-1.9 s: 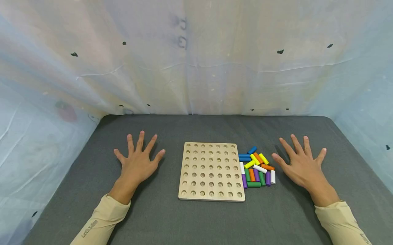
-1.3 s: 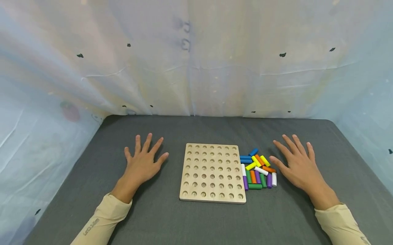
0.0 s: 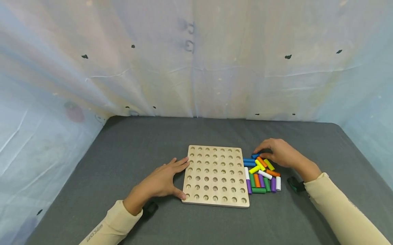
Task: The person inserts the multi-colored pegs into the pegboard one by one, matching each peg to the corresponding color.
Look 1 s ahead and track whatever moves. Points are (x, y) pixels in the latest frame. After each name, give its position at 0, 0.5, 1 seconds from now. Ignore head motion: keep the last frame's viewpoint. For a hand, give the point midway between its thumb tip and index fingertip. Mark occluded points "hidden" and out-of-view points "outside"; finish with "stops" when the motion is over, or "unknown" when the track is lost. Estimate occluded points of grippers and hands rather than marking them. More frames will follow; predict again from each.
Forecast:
blue peg: (256, 156) (254, 154) (249, 146)
right hand: (255, 156) (251, 154) (246, 147)

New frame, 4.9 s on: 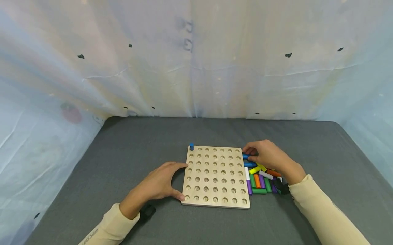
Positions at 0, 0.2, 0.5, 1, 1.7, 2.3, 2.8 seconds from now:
blue peg: (246, 157) (246, 157) (246, 157) (246, 155) (247, 151) (248, 152) (241, 146)
right hand: (244, 157) (244, 157) (244, 158) (243, 156) (244, 153) (245, 153) (239, 147)

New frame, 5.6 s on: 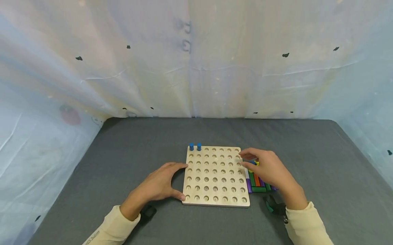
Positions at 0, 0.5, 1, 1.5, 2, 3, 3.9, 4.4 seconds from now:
blue peg: hidden (247, 163) (247, 163) (247, 160) (244, 160) (245, 159) (227, 147) (209, 146)

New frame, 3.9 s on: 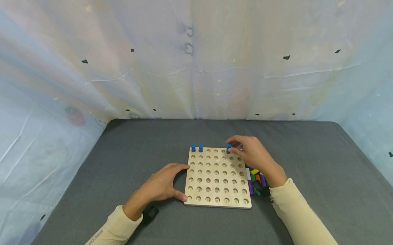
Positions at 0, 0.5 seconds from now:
blue peg: (228, 148) (211, 147)
right hand: (225, 148) (208, 146)

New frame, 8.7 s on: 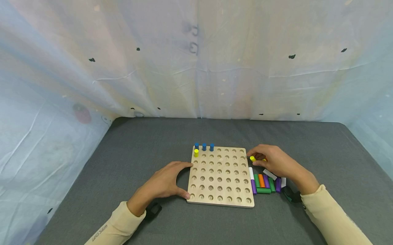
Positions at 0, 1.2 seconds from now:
yellow peg: (253, 159) (214, 149)
right hand: (249, 162) (211, 151)

